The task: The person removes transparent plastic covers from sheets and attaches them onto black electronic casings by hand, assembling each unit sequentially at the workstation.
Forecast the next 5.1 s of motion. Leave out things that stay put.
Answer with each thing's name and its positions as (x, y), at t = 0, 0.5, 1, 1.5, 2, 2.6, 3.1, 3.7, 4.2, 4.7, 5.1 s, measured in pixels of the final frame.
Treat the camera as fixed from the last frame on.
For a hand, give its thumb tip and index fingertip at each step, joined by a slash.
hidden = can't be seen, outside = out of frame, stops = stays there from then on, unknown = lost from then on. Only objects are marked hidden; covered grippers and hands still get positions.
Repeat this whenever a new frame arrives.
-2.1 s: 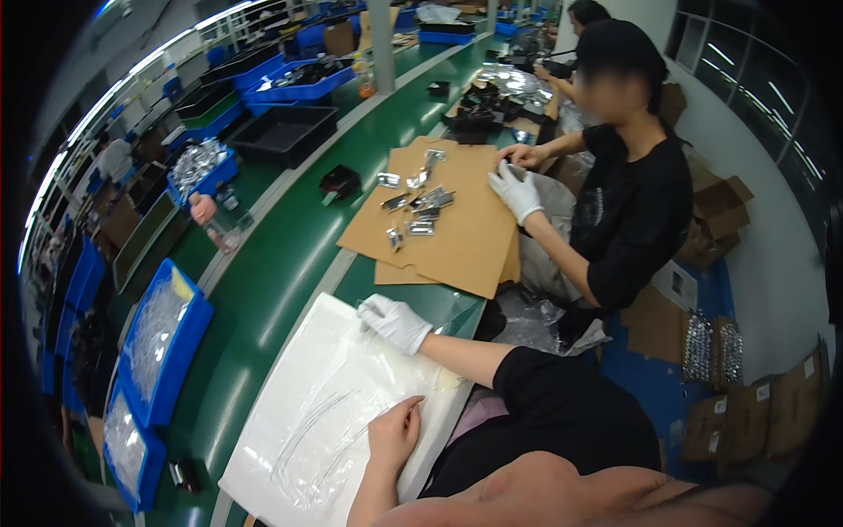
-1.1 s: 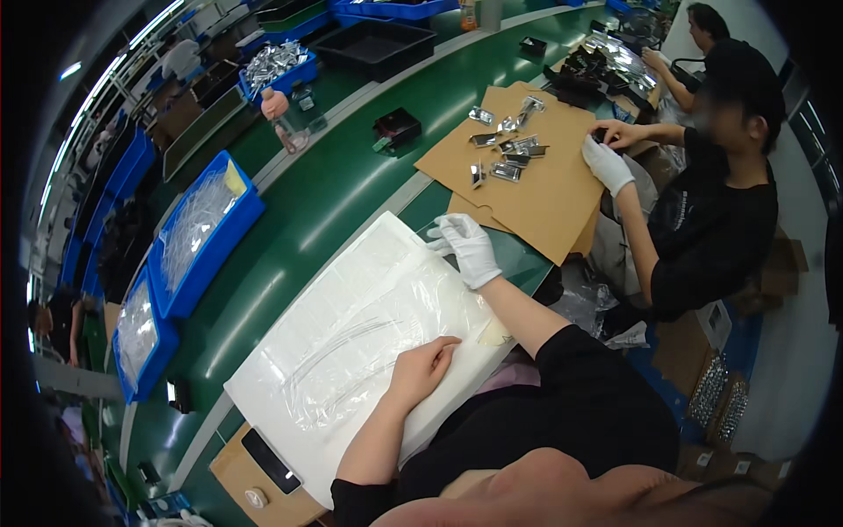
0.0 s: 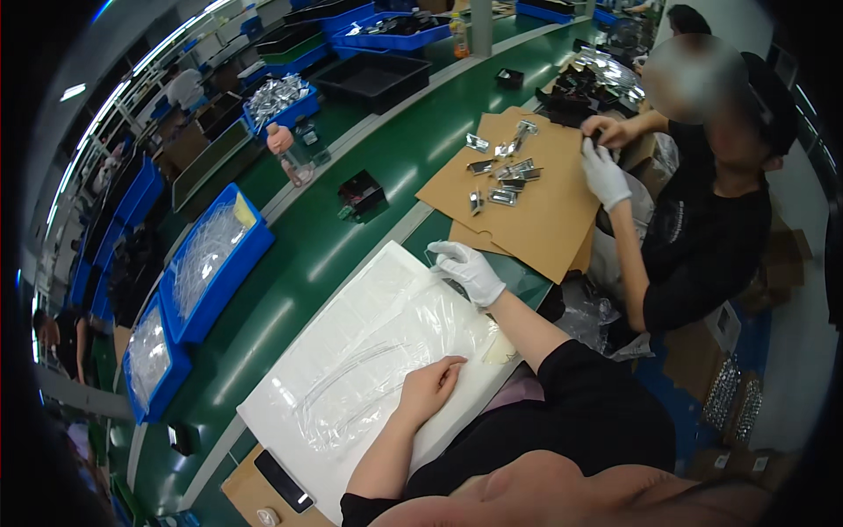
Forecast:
black electronic casing: (593, 138) (593, 138) (593, 138) (593, 138) (593, 138) (593, 138) (593, 138) (360, 202) (404, 291) (443, 341) (470, 363)
left hand: (454, 373)/(460, 363) (455, 373)/(460, 364) (451, 374)/(458, 364) (454, 371)/(459, 361) (460, 370)/(466, 361) (462, 368)/(468, 359) (463, 356)/(470, 347) (427, 326)/(409, 308) (439, 314)/(395, 294) (466, 369)/(423, 319) (481, 394)/(453, 336)
right hand: (437, 265)/(432, 248) (432, 270)/(431, 262) (429, 266)/(427, 264) (431, 269)/(429, 268) (438, 264)/(435, 265) (451, 256)/(443, 256) (394, 199)/(390, 204) (381, 198)/(374, 189) (432, 299)/(434, 292) (497, 305)/(485, 318) (459, 340)/(467, 354)

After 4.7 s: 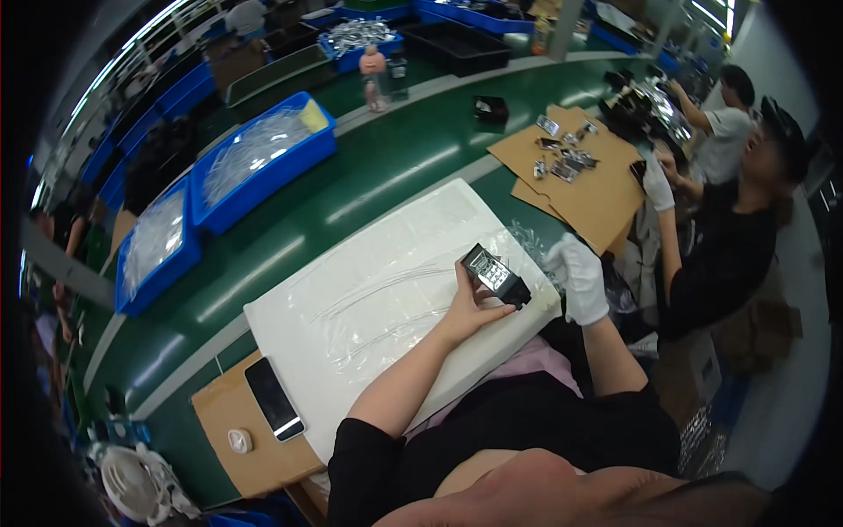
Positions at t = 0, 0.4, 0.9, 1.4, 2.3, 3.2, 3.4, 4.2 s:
black electronic casing: (495, 275) (512, 304) (507, 300) (507, 300) (512, 299) (511, 296) (512, 299) (482, 185)
transparent plastic cover: hidden (520, 292) (511, 293) (512, 295) (516, 298) (515, 296) (516, 297) (492, 190)
left hand: (508, 308)/(477, 253) (516, 337)/(505, 273) (514, 329)/(503, 269) (512, 328)/(500, 269) (511, 330)/(506, 271) stops
right hand: (562, 245)/(546, 257) (522, 268)/(520, 288) (508, 292)/(518, 286) (512, 287)/(513, 293) (522, 280)/(525, 293) (535, 270)/(539, 291) (529, 275)/(532, 294) (488, 210)/(495, 193)

